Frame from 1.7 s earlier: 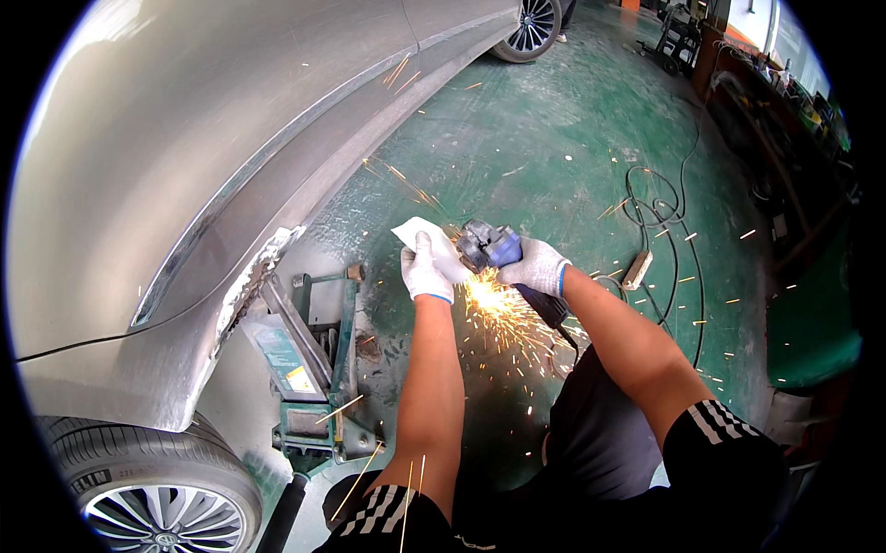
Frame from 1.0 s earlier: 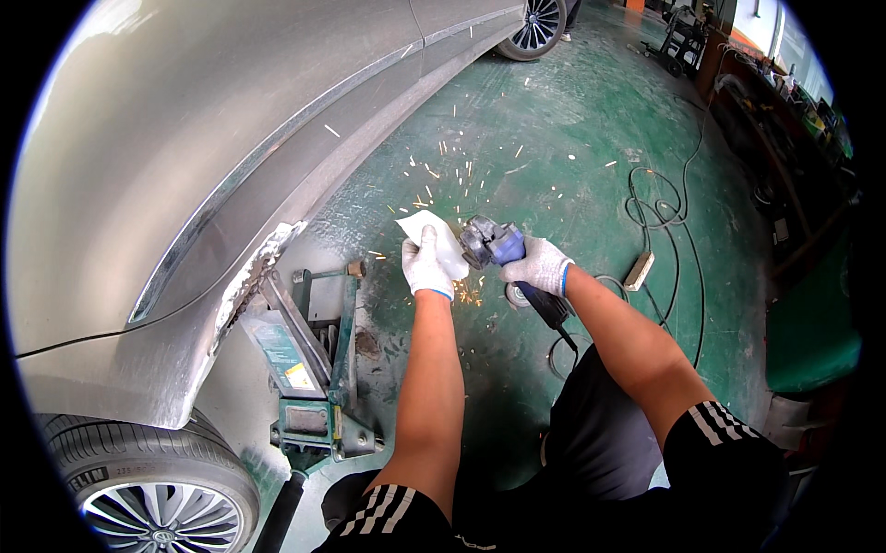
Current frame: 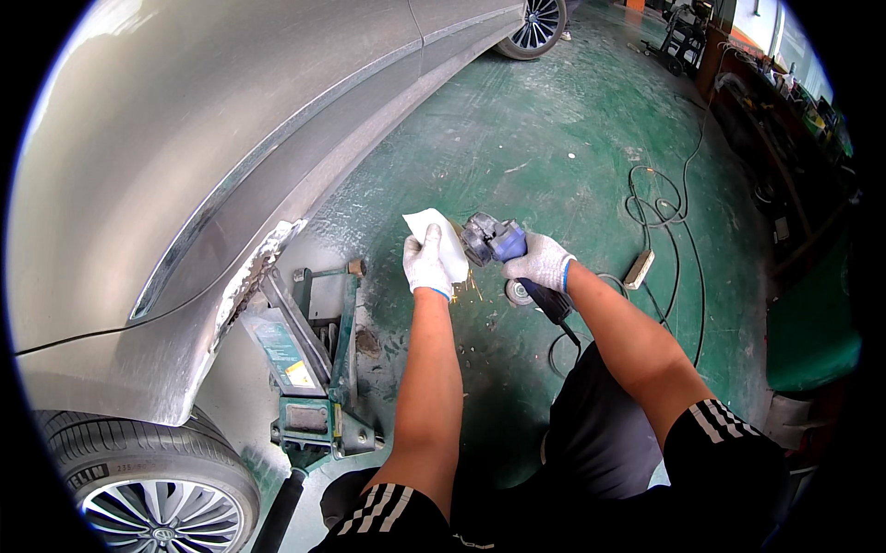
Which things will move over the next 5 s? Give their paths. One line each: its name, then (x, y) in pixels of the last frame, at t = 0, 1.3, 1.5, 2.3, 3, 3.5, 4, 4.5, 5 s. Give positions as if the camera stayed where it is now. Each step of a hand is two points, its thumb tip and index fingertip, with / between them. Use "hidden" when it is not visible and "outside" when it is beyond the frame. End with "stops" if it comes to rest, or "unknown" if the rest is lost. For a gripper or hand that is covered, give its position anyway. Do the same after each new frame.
curved silver sheet metal patch: (440, 241) (430, 237) (429, 235) (417, 230) (393, 242) (277, 296) (260, 275) stops
blue angle grinder: (518, 252) (516, 256) (518, 256) (516, 261) (517, 266) (479, 279) (461, 293) stops
left hand: (432, 225)/(430, 230) (419, 222)/(419, 229) (417, 220)/(417, 227) (399, 215)/(399, 220) (355, 251)/(371, 227) (246, 290)/(253, 283) (241, 269)/(238, 268) (246, 264)/(243, 262) (246, 259)/(259, 256)
right hand: (509, 269)/(513, 253) (507, 277)/(510, 264) (507, 278)/(511, 265) (506, 282)/(509, 272) (515, 285)/(520, 288) (474, 295)/(484, 290) (459, 311)/(467, 302) (462, 307)/(470, 299) (466, 306)/(471, 294)

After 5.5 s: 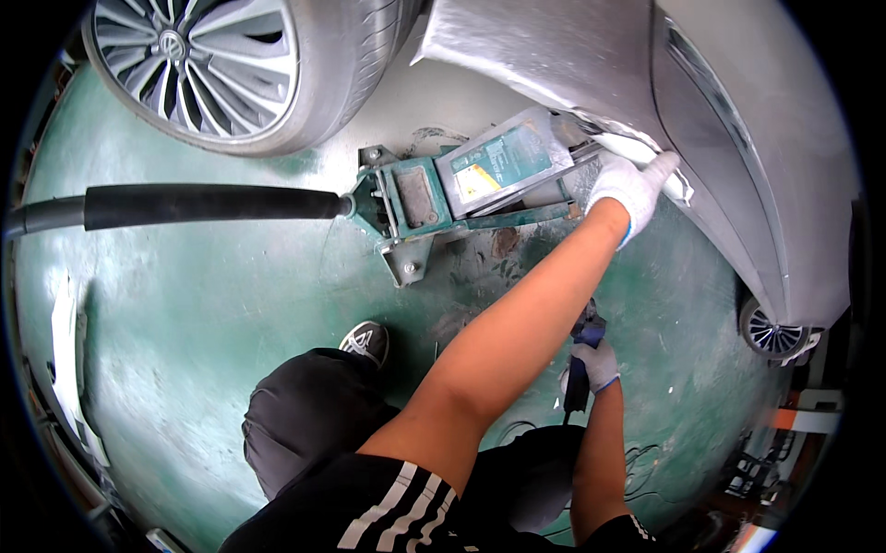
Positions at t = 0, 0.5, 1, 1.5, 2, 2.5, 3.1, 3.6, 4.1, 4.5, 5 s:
curved silver sheet metal patch: (641, 156) (638, 158) (606, 110) (615, 117) (597, 111) (602, 124) (604, 139) (628, 232) (538, 346) (545, 346) (534, 341)
blue angle grinder: (587, 348) (566, 374) (560, 305) (592, 323) (601, 334) (596, 336) (565, 344) (569, 351) (575, 353) (581, 356) (569, 353)
left hand: (675, 160)/(634, 154) (661, 154)/(627, 154) (632, 102)/(578, 132) (637, 98)/(592, 137) (605, 112)/(591, 129) (616, 142)/(600, 144) (632, 139)/(619, 138) (633, 260)/(639, 234) (555, 345)/(535, 346) (561, 343)/(545, 342) (546, 346)/(529, 336)
right hand: (577, 348)/(580, 347) (550, 338)/(558, 332) (533, 308)/(531, 306) (560, 308)/(556, 292) (569, 317)/(563, 314) (565, 324)/(562, 326) (544, 337)/(541, 339) (563, 333)/(551, 329) (574, 330)/(560, 324) (576, 329)/(562, 319) (562, 328)/(548, 322)

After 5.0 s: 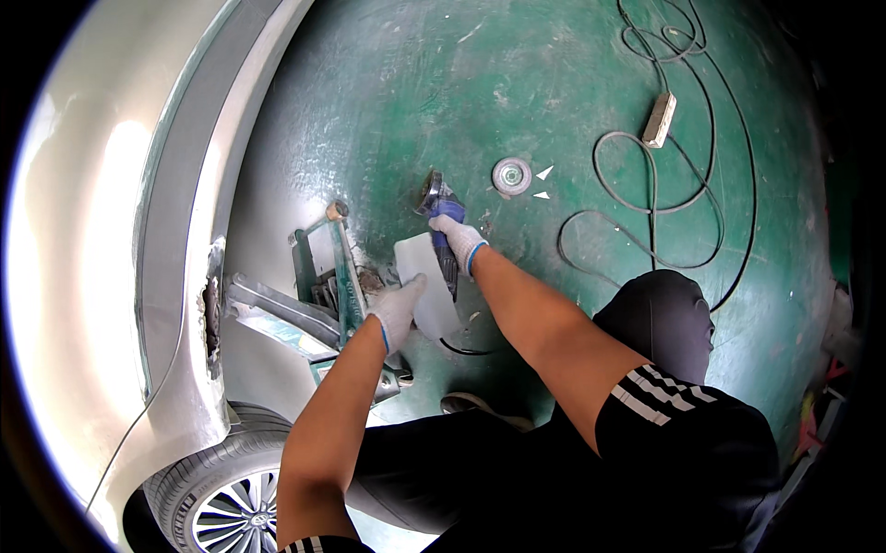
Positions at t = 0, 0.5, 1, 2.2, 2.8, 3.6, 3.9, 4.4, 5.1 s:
curved silver sheet metal patch: (428, 283) (385, 240) (374, 234) (323, 219) (311, 253) (306, 250) (317, 248) (320, 255) (317, 248)
blue angle grinder: (444, 229) (471, 251) (472, 247) (445, 266) stops
left hand: (425, 276)/(430, 280) (380, 235)/(386, 229) (354, 220)/(367, 218) (294, 213)/(309, 205) (274, 233)/(293, 224) (262, 232)/(288, 226) (276, 225)/(295, 225) (279, 225)/(301, 226) (271, 215)/(286, 221)
right hand: (436, 221)/(436, 232) (459, 249)/(465, 252) (472, 237)/(469, 250) (328, 141)/(327, 163) (293, 206)/(305, 217) (296, 206)/(298, 210) (303, 190)/(302, 199) (303, 186)/(315, 214) (344, 132)/(321, 164)

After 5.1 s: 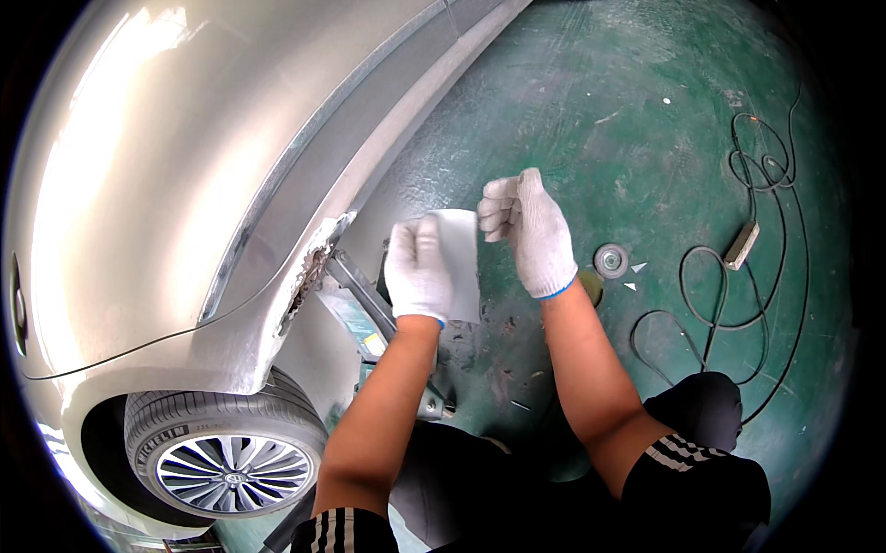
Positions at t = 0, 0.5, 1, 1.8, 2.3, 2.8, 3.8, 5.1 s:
curved silver sheet metal patch: (455, 264) (435, 229) (433, 221) (427, 228) (464, 248) (447, 266) (400, 255) (506, 366)
left hand: (426, 218)/(434, 229) (385, 212)/(403, 205) (400, 225)/(417, 223) (392, 227)/(412, 219) (427, 220)/(439, 218) (403, 232)/(437, 225) (319, 229)/(378, 207) (499, 380)/(473, 378)
right hand: (525, 176)/(490, 194) (452, 233)/(450, 241) (451, 229)/(451, 241) (439, 240)/(446, 253) (474, 209)/(469, 220) (444, 238)/(454, 252) (450, 262)/(442, 243) (509, 369)/(530, 364)

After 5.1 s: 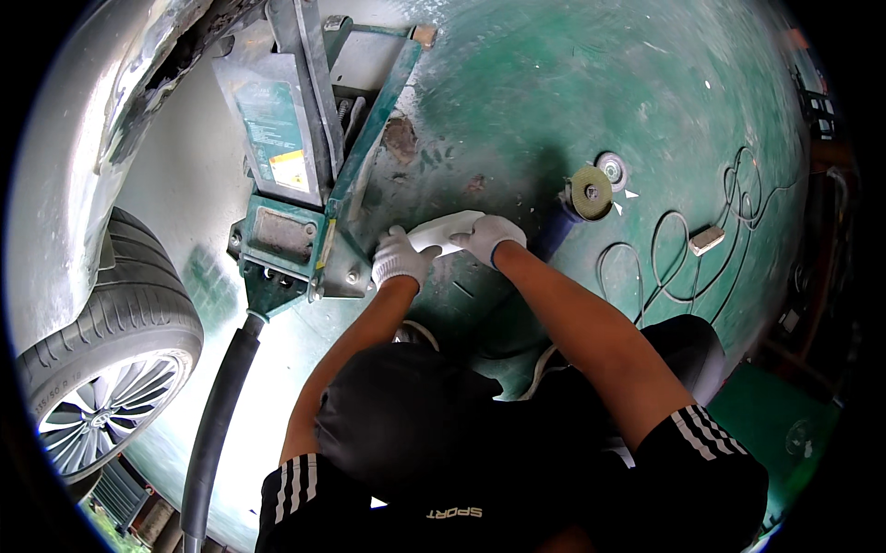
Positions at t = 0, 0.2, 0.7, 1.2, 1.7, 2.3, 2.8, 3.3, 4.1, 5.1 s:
curved silver sheet metal patch: (448, 234) (449, 235) (446, 239) (438, 239) (435, 238) (445, 235) (441, 235) (435, 237) (427, 191) (216, 9)
left hand: (437, 251)/(398, 236) (436, 251)/(401, 234) (436, 253)/(399, 237) (427, 251)/(400, 238) (424, 250)/(397, 236) (426, 249)/(398, 236) (424, 249)/(395, 237) (421, 251)/(399, 244) (392, 223)/(378, 221) (135, 149)/(127, 164)
right hand: (455, 240)/(477, 240) (449, 242)/(475, 244) (454, 244)/(471, 244) (431, 243)/(455, 240) (437, 241)/(454, 241) (464, 236)/(484, 237) (460, 237)/(476, 236) (435, 254)/(452, 245) (474, 174)/(472, 164) outside/(251, 3)

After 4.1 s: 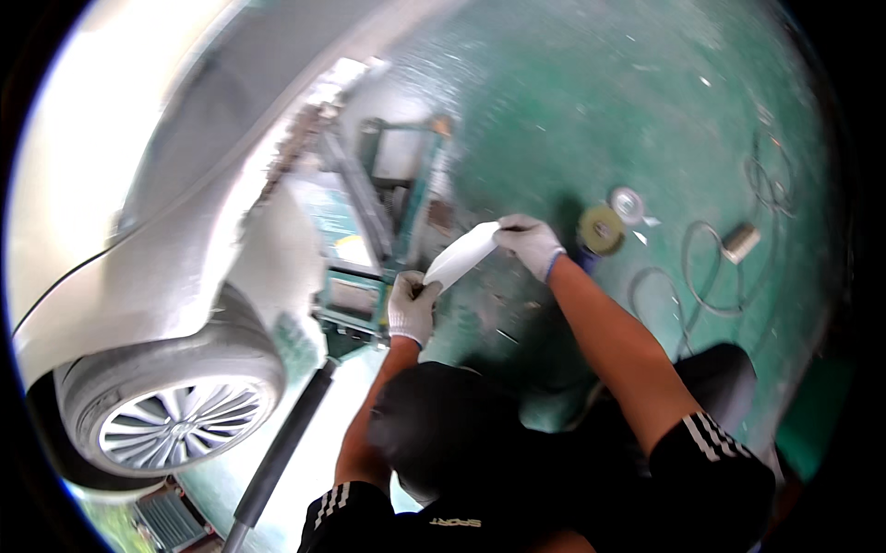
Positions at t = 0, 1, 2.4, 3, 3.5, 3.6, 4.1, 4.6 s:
curved silver sheet metal patch: (461, 254) (278, 150) (285, 136) (283, 138) (282, 137) (281, 137) (288, 136) (298, 127)
left hand: (436, 283)/(425, 282) (243, 233)/(237, 242) (243, 161)/(280, 150) (244, 155)/(286, 145) (246, 144)/(273, 141) (242, 144)/(274, 142) (254, 138)/(287, 126) (257, 125)/(293, 119)
right hand: (496, 235)/(495, 226) (295, 122)/(299, 141) (284, 129)/(292, 148) (290, 134)/(289, 146) (381, 136)/(370, 152) (403, 141)/(395, 154) (442, 166)/(446, 175) (449, 181)/(451, 190)

